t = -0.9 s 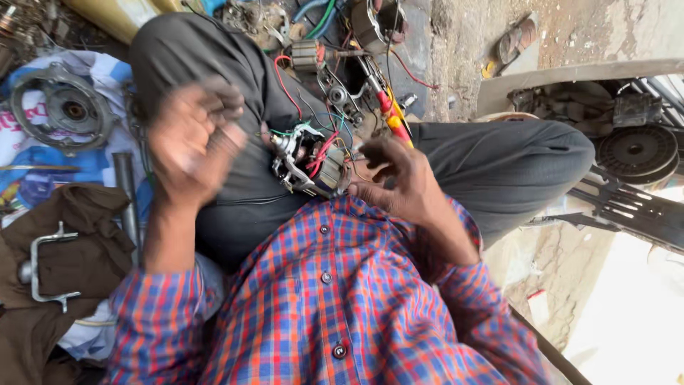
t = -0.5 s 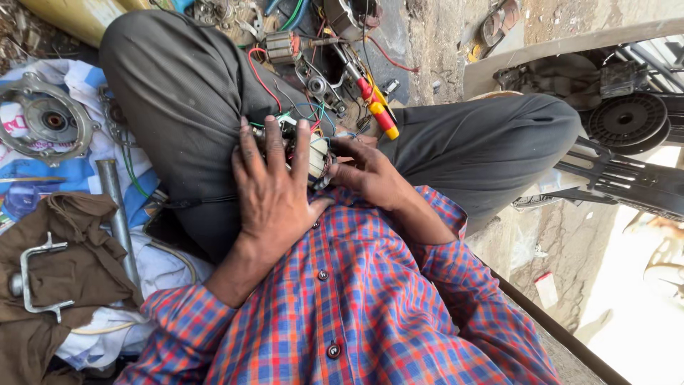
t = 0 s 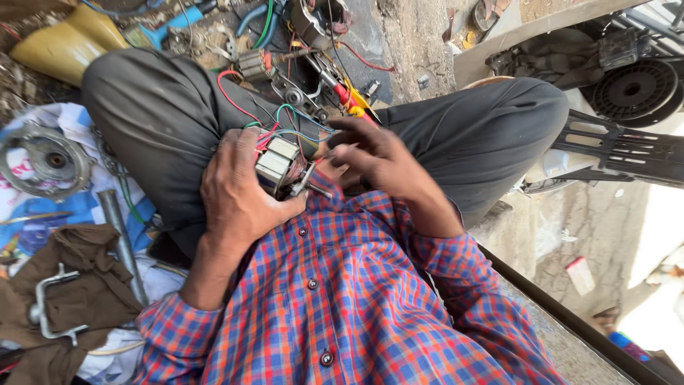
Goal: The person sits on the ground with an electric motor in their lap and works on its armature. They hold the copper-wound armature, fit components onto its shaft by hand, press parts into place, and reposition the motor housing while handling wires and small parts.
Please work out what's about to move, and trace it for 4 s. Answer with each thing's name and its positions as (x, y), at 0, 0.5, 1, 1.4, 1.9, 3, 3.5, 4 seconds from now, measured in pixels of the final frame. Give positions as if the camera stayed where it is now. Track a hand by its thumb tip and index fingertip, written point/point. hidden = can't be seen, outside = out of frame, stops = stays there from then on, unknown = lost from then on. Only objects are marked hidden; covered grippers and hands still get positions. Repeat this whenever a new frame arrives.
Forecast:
small electric motor with colored wires: (275, 166) (292, 159) (303, 175) (275, 162) (258, 186) (268, 171) (304, 141) (360, 55)
left hand: (302, 194)/(255, 127) (294, 219)/(251, 95) (306, 229)/(282, 88) (287, 199)/(257, 80) (261, 230)/(211, 106) (282, 223)/(232, 115) (333, 174)/(349, 53) (373, 22)/outside
right hand: (343, 156)/(333, 132) (370, 131)/(291, 146) (354, 152)/(289, 141) (312, 143)/(283, 127) (284, 170)/(268, 133) (317, 112)/(245, 134) (317, 104)/(269, 105) (411, 39)/(345, 19)

